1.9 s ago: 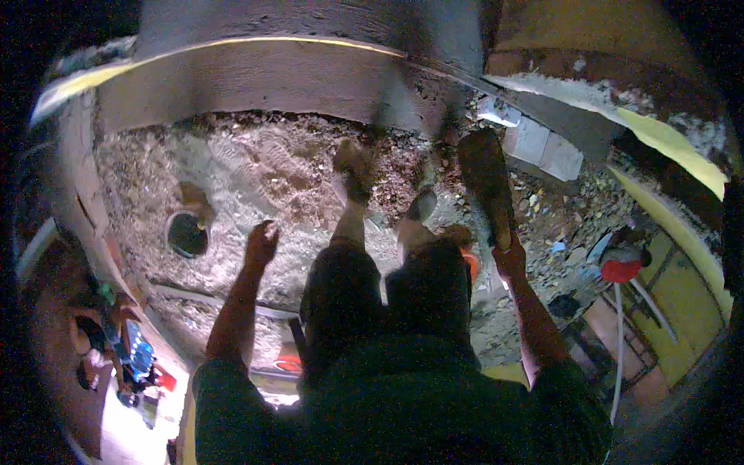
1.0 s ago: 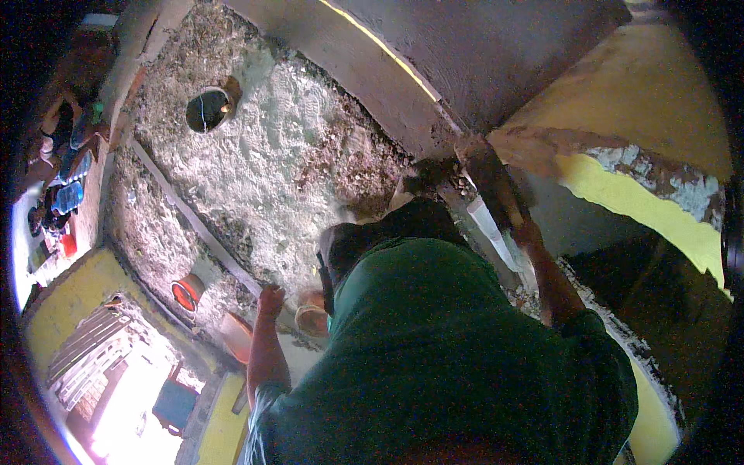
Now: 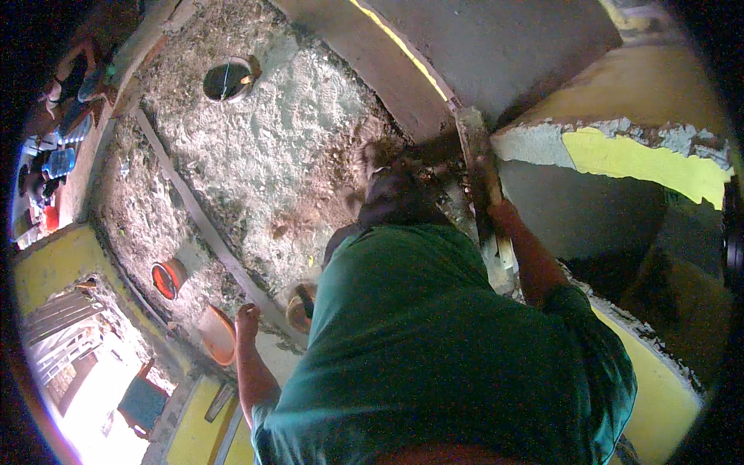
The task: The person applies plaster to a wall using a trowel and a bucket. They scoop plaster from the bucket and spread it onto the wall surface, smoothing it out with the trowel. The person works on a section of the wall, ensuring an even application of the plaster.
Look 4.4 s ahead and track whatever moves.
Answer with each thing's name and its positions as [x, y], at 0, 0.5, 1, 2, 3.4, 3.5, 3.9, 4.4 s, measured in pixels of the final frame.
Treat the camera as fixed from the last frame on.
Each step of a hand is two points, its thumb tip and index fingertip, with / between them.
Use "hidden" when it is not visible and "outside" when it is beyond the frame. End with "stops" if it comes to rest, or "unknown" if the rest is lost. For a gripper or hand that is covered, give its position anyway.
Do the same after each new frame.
long wooden plastering float: [485, 186] [483, 196] [497, 164] [483, 107] [439, 74] [429, 68] [347, 63] [355, 68]
left hand: [252, 308]/[251, 304] [250, 302]/[248, 300] [264, 243]/[259, 239] [357, 283]/[352, 283] [310, 309]/[307, 310] [315, 318]/[312, 319] [343, 351]/[343, 351] [298, 324]/[298, 324]
right hand: [489, 210]/[493, 208] [493, 218]/[496, 209] [506, 191]/[510, 187] [525, 135]/[520, 123] [467, 90]/[469, 83] [455, 76]/[456, 68] [356, 72]/[357, 65] [368, 66]/[369, 61]

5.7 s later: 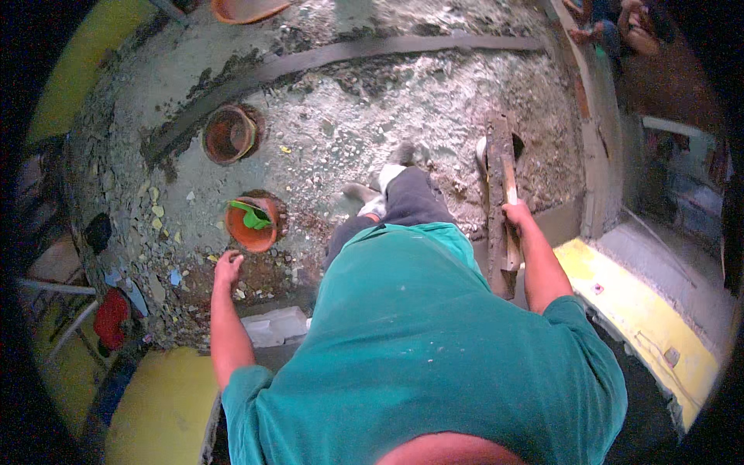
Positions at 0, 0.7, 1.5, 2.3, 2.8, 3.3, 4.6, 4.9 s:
long wooden plastering float: [503, 203] [490, 122] [529, 165] [570, 150] [574, 145] [559, 146] [544, 137] [521, 142]
left hand: [236, 262]/[232, 256] [278, 342]/[281, 345] [254, 256]/[248, 254] [354, 76]/[343, 78] [373, 101]/[361, 102] [344, 85]/[332, 86] [313, 171]/[305, 169] [266, 225]/[261, 221]
right hand: [496, 204]/[503, 202] [490, 124]/[496, 118] [525, 164]/[530, 166] [571, 152]/[572, 153] [576, 148]/[576, 148] [561, 148]/[561, 148] [545, 138]/[548, 135] [519, 144]/[526, 139]

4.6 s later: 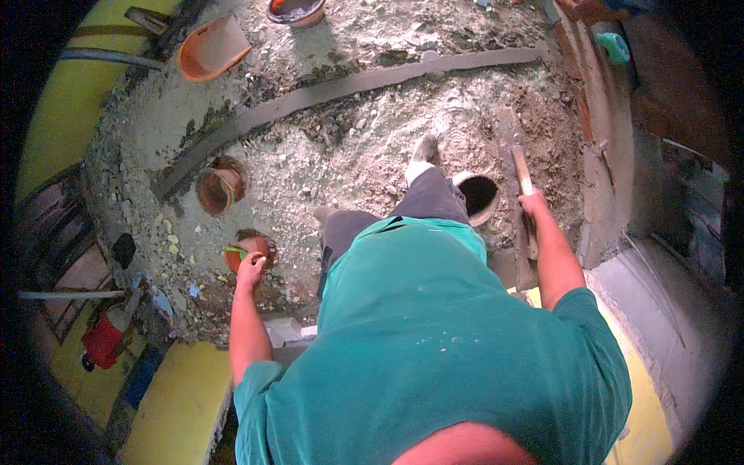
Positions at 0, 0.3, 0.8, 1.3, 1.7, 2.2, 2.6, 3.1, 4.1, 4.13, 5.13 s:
long wooden plastering float: [520, 195] [491, 203] [449, 228] [437, 232] [473, 261] [499, 212] [485, 206] [490, 205] [490, 204] [489, 204] [480, 206]
left hand: [264, 259]/[261, 253] [244, 286]/[241, 281] [228, 297]/[226, 292] [225, 275]/[224, 269] [239, 255]/[237, 247] [364, 218]/[361, 212] [368, 170]/[362, 160] [379, 126]/[370, 124] [378, 133]/[373, 124] stops
right hand: [518, 199]/[526, 192] [482, 209]/[494, 200] [434, 235]/[445, 227] [432, 255]/[444, 248] [469, 267]/[481, 263] [500, 212]/[508, 211] [483, 209]/[490, 206] [485, 213]/[496, 210] [482, 216]/[496, 208] [481, 214]/[496, 206] [497, 243]/[503, 242]

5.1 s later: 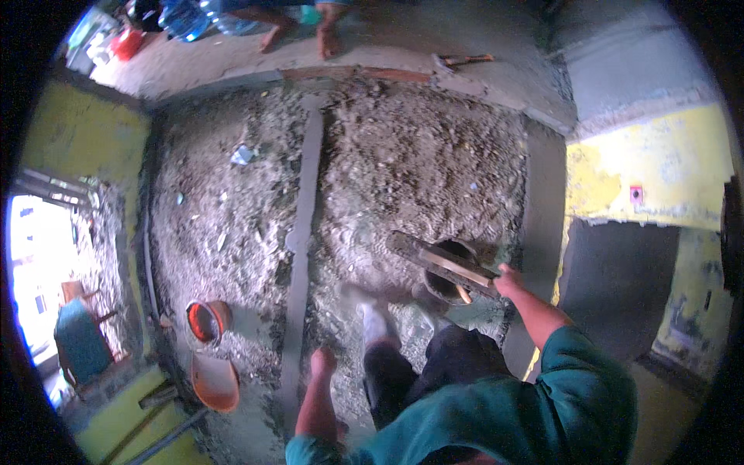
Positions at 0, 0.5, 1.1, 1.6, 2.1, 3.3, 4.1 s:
claw hammer with orange and black handle: [463, 60] [463, 60] [463, 60] [463, 60] [463, 60] [510, 78] [510, 199]
left hand: [330, 356]/[324, 355] [274, 341]/[276, 343] [263, 234]/[260, 235] [396, 59]/[391, 61] [412, 67]/[415, 62] [495, 85]/[497, 86] [566, 76]/[568, 87]
right hand: [489, 278]/[493, 267] [468, 271]/[472, 261] [470, 197]/[473, 198] [492, 193]/[496, 193] [489, 169]/[490, 173] [504, 136]/[500, 143] [505, 188]/[500, 190]

